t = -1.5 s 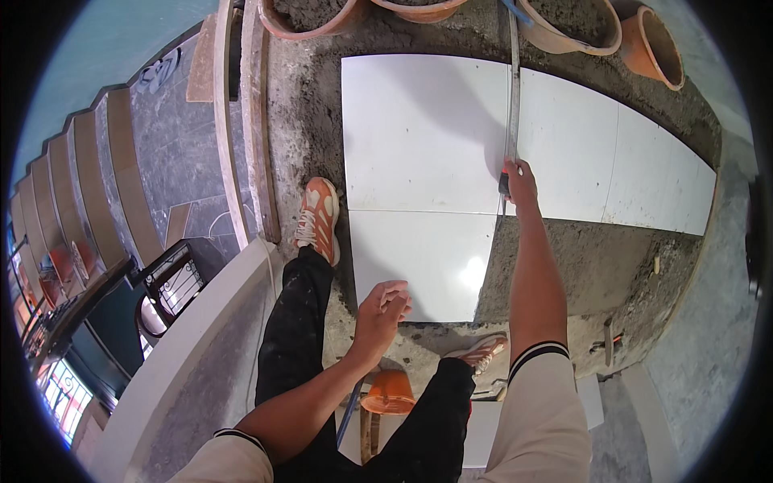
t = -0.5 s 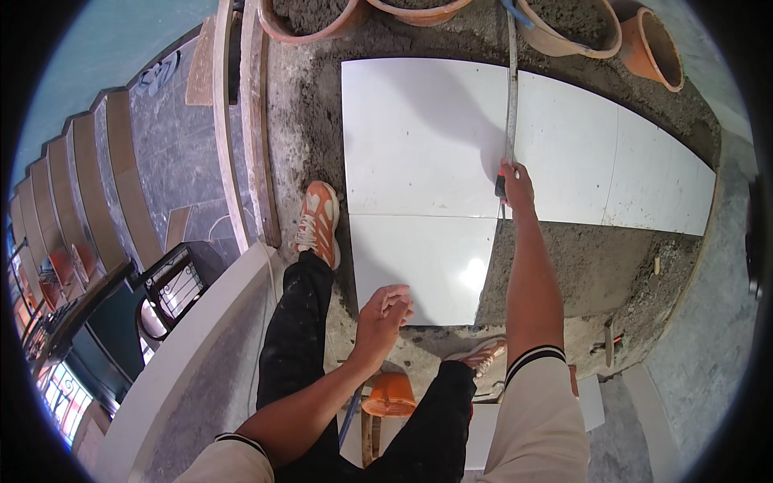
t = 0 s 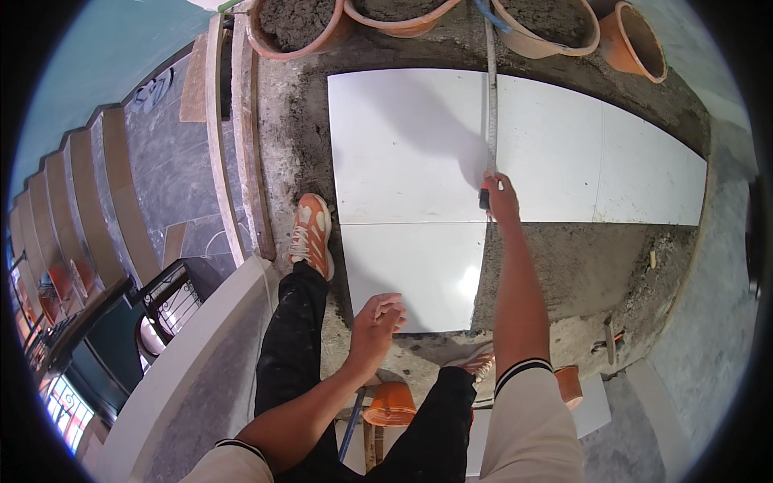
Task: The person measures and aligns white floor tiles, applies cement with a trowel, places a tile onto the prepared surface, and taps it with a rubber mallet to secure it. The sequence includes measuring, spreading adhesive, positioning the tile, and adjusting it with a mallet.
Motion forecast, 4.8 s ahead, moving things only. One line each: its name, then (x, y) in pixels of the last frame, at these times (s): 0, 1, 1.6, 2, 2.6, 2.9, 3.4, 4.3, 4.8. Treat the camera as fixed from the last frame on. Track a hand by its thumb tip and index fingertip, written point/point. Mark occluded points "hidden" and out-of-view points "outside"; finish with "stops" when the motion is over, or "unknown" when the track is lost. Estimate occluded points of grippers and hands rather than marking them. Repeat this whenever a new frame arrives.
red and black tape measure: (487, 196) (518, 326) (533, 275) (460, 325) (502, 416) (534, 446) (489, 468) (522, 474) (585, 465)
left hand: (399, 305)/(399, 297) (407, 312)/(406, 305) (407, 310)/(405, 303) (408, 304)/(412, 308) (355, 300)/(357, 303) (326, 368)/(322, 353) outside (575, 412)/(564, 404) (663, 392)/(658, 381)
right hand: (486, 174)/(490, 177) (522, 316)/(523, 312) (540, 259)/(537, 259) (476, 315)/(471, 310) (527, 410)/(514, 402) (550, 446)/(540, 441) (502, 465)/(494, 462) (532, 472)/(526, 465) (590, 464)/(587, 457)

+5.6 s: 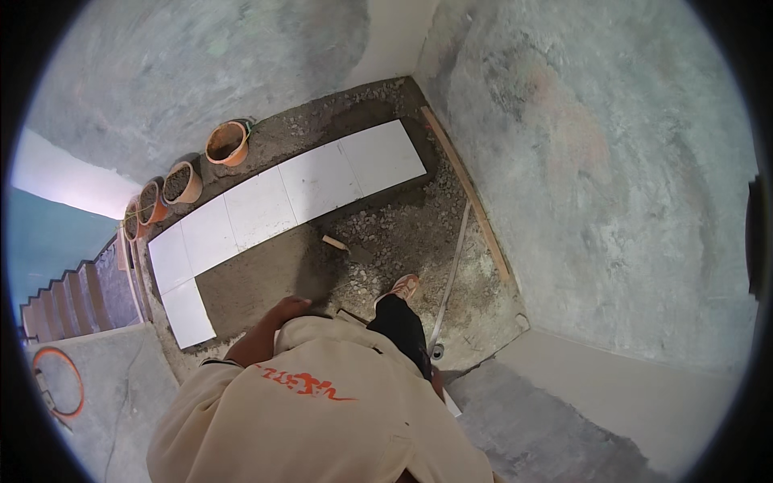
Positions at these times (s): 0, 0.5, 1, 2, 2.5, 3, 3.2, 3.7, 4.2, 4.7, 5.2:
red and black tape measure: (427, 366) (484, 305) (453, 225) (409, 170) (408, 166) (408, 168) (410, 168) (403, 170) (365, 182) (354, 186) (352, 186)
left hand: (310, 302)/(308, 302) (397, 245)/(379, 235) (405, 233)/(374, 230) (407, 219)/(383, 222) (408, 218)/(383, 222) unknown
right hand: (428, 362)/(429, 359) (480, 292)/(481, 294) (448, 214)/(452, 220) (403, 161)/(409, 164) (403, 156)/(409, 162) (403, 157)/(409, 162) (404, 158)/(409, 161) (398, 160)/(403, 165) (359, 173)/(363, 178) (349, 176)/(354, 181) (346, 177)/(352, 181)

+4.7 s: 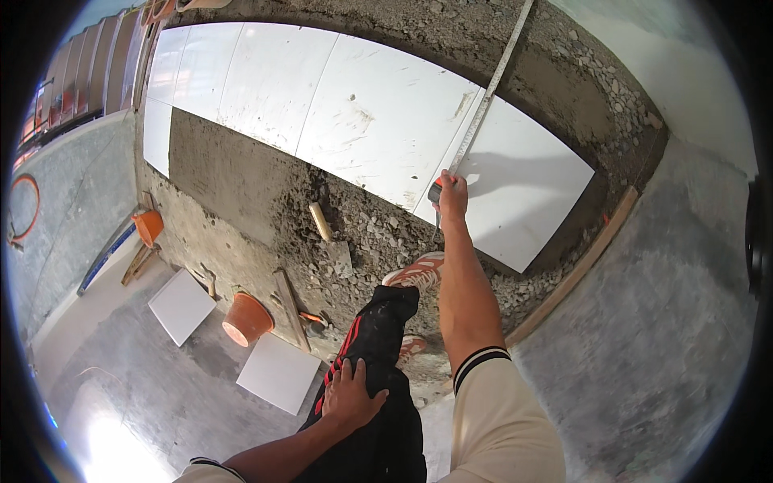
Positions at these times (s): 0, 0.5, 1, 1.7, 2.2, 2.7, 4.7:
red and black tape measure: (437, 190) (434, 186) (433, 186) (483, 269) (449, 443) (440, 451) hidden
right hand: (444, 171)/(449, 177) (440, 167)/(445, 173) (438, 166)/(444, 172) (494, 250)/(488, 252) (453, 435)/(449, 433) (445, 448)/(436, 447) (398, 446)/(402, 437)

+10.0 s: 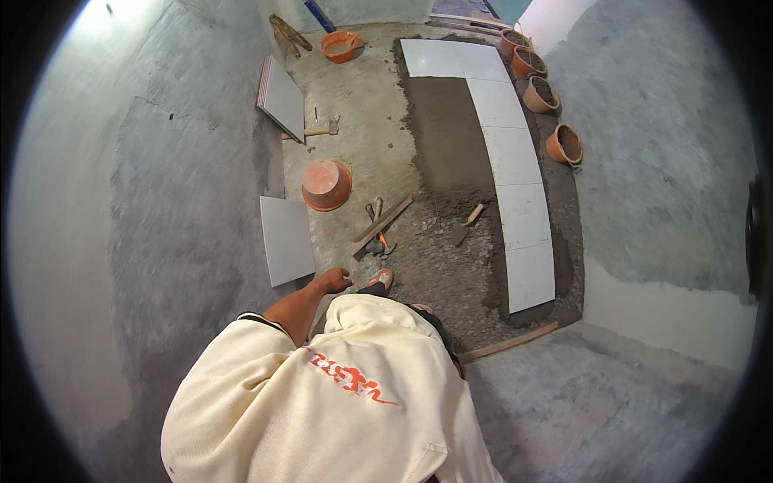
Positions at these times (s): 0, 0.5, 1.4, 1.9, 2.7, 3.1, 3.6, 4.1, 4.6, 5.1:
left hand: (353, 283)/(346, 275) (351, 279)/(344, 270) (359, 296)/(351, 289) (365, 299)/(355, 289) (361, 295)/(355, 285) (359, 294)/(354, 286) (350, 280)/(343, 273) (337, 262)/(331, 259) (330, 214)/(328, 222) (371, 120)/(363, 126)
right hand: (452, 353)/(443, 358) (455, 347)/(447, 352) (448, 355)/(442, 353) (445, 359)/(443, 353) (450, 353)/(444, 356) (451, 351)/(445, 358) (456, 333)/(449, 341) (463, 307)/(456, 316) (468, 241)/(462, 253) (463, 123)/(462, 135)

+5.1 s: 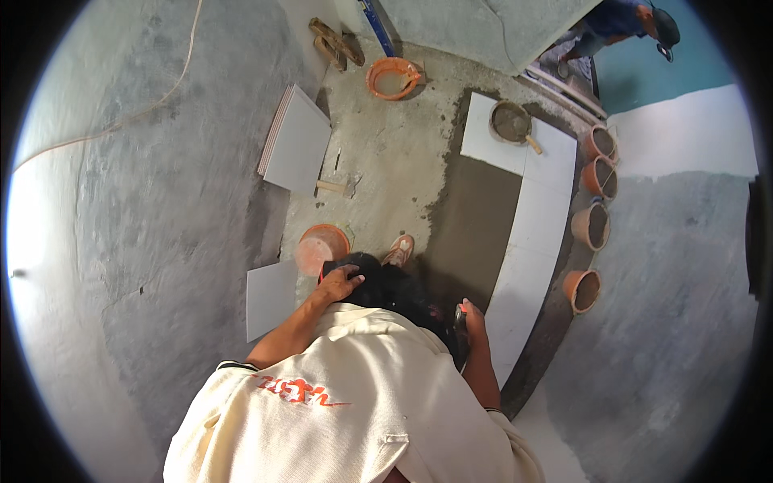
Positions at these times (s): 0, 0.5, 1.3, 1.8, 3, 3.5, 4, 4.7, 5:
red and black tape measure: (460, 318) (468, 195) (443, 83) (455, 72) (455, 72) (455, 72) (455, 72) (455, 72) hidden
grey cement bucket with trowel: (510, 122) (510, 122) (510, 122) (539, 122) (378, 128) (377, 131) (356, 168) stops
white square floor tile: (271, 298) (271, 298) (271, 298) (271, 298) (271, 298) (271, 298) (271, 298) (276, 297) (296, 309)
left hand: (363, 277)/(357, 266) (399, 196)/(385, 182) (415, 130)/(398, 125) (429, 139)/(411, 132) (417, 225)/(405, 235) (411, 223)/(401, 235) (387, 270)/(389, 275) (288, 313)/(300, 306) (281, 314)/(294, 309)
right hand: (467, 299)/(461, 305) (472, 167)/(466, 179) (439, 79)/(448, 77) (536, 119)/(540, 121) (384, 112)/(388, 112) (377, 115)/(382, 104) (284, 256)/(275, 253) (264, 286)/(255, 284) (298, 296)/(293, 299)

